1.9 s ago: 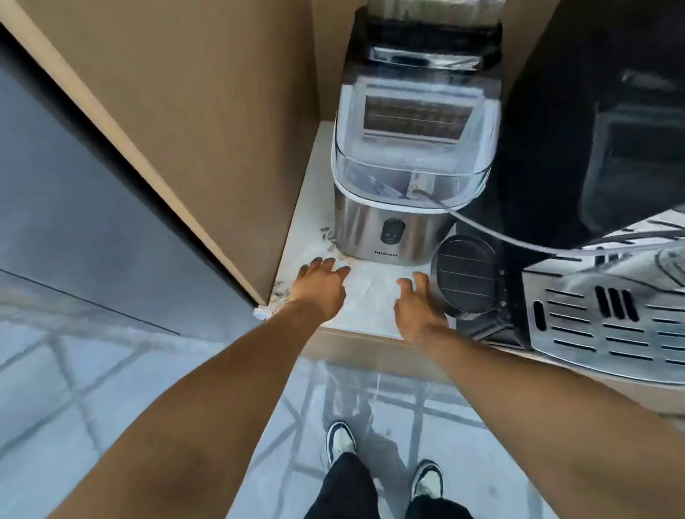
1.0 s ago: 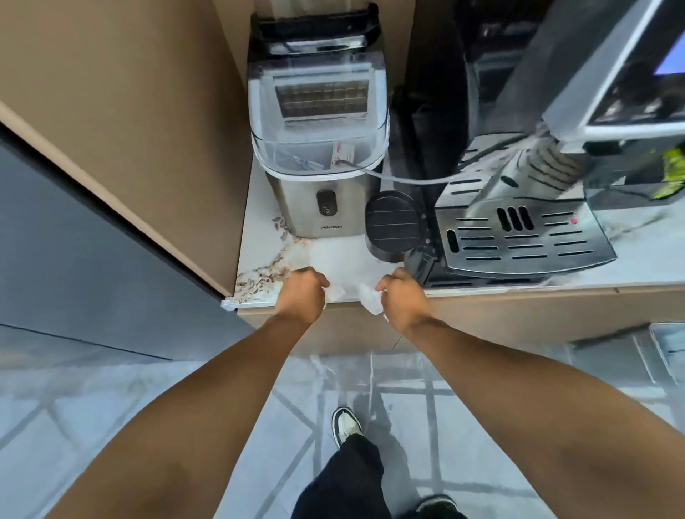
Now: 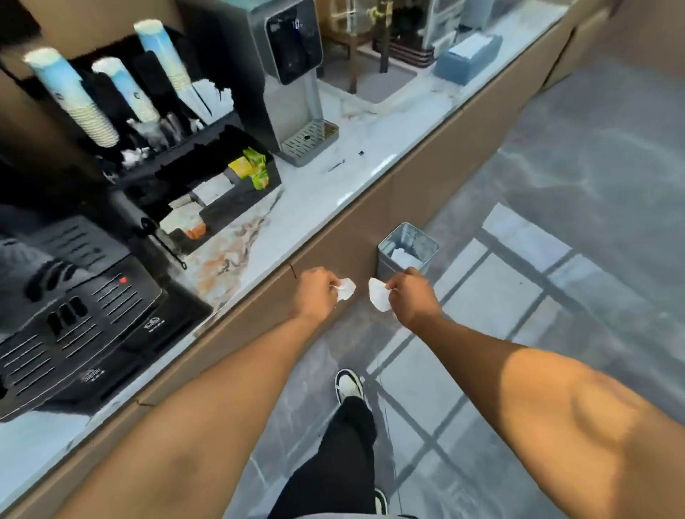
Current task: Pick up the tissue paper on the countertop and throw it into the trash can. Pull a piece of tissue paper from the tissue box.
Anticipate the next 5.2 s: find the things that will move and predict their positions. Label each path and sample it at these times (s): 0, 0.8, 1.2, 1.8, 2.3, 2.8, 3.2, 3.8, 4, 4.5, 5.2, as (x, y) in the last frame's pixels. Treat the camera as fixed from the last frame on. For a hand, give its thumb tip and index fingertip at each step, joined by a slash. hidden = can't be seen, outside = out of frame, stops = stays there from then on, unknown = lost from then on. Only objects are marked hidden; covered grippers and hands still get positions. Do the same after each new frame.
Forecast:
small crumpled white tissue: (345, 289) (413, 198) (420, 188) (404, 231) (389, 248) hidden hidden hidden hidden hidden hidden
white tissue piece: (379, 294) (439, 204) (446, 198) (418, 236) (418, 256) hidden hidden hidden hidden hidden hidden
left hand: (329, 287)/(340, 283) (401, 196)/(409, 195) (413, 191)/(416, 187) (404, 237)/(404, 232) (401, 254)/(397, 251) (412, 230)/(399, 231) (413, 188)/(393, 193) (407, 161)/(383, 168) (406, 159)/(381, 165) (426, 127)/(400, 131) (471, 53)/(452, 54)
right hand: (404, 291)/(392, 286) (458, 199)/(451, 201) (461, 193)/(452, 197) (425, 230)/(423, 233) (417, 246)/(417, 246) (416, 229)/(414, 223) (422, 188)/(417, 181) (412, 167)/(407, 156) (415, 164)/(410, 153) (424, 133)/(423, 124) (487, 43)/(481, 39)

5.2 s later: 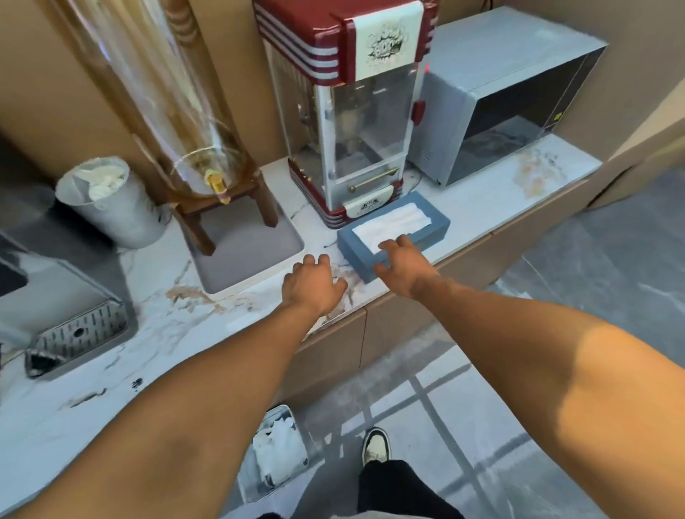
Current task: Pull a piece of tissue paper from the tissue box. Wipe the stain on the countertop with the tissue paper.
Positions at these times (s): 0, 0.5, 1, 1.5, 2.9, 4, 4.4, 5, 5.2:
rectangular white tissue sheet: (392, 227) (389, 227) (386, 230) (311, 254) (140, 361) (122, 367) (129, 360) (159, 414) (182, 428)
left hand: (345, 275)/(326, 260) (374, 238)/(363, 233) (357, 235)/(359, 240) (277, 260)/(280, 263) (94, 387)/(101, 381) (74, 404)/(66, 384) stops
right hand: (382, 261)/(386, 243) (416, 217)/(413, 202) (412, 216)/(409, 218) (341, 239)/(340, 244) (162, 346)/(167, 342) (133, 355)/(134, 352) (144, 355)/(140, 352) (178, 411)/(171, 410) (200, 422)/(189, 421)

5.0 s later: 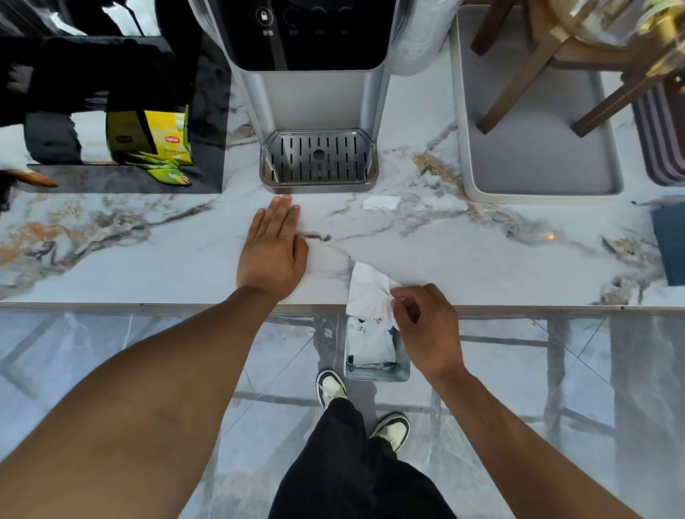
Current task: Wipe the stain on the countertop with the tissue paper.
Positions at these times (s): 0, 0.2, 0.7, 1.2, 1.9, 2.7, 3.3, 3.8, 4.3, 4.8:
rectangular white tissue sheet: (370, 292) (392, 322) (346, 213) (339, 265) (372, 229) (374, 316) (453, 208) (355, 257) (366, 217) (321, 253)
right hand: (402, 306)/(396, 301) (424, 332)/(416, 327) (376, 214)/(370, 209) (371, 262)/(356, 254) (407, 232)/(395, 222) (404, 305)/(391, 300) (471, 223)/(469, 208) (391, 260)/(373, 252) (398, 215)/(382, 205) (351, 253)/(336, 244)

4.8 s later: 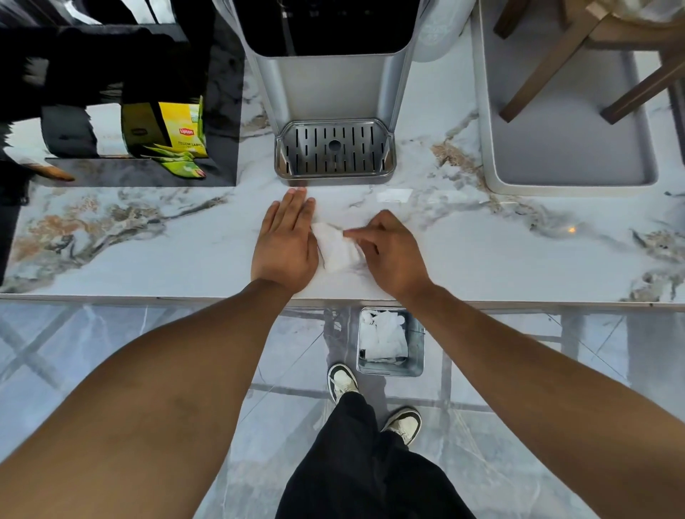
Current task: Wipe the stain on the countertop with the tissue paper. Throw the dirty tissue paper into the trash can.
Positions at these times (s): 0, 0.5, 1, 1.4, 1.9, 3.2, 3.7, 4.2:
rectangular white tissue sheet: (336, 247) (416, 279) (382, 246) (389, 246) (403, 249) (421, 349) (404, 351) (391, 338)
left hand: (308, 230)/(307, 201) (310, 230)/(307, 201) (310, 231)/(308, 202) (310, 232)/(308, 203) (341, 236)/(340, 240) (371, 361)/(374, 352) (369, 350)/(373, 345) (362, 335)/(367, 333)
right hand: (367, 247)/(352, 238) (452, 272)/(434, 262) (410, 242)/(406, 232) (434, 233)/(432, 222) (461, 257)/(463, 247) (479, 350)/(470, 343) (442, 357)/(436, 353) (418, 338)/(414, 336)

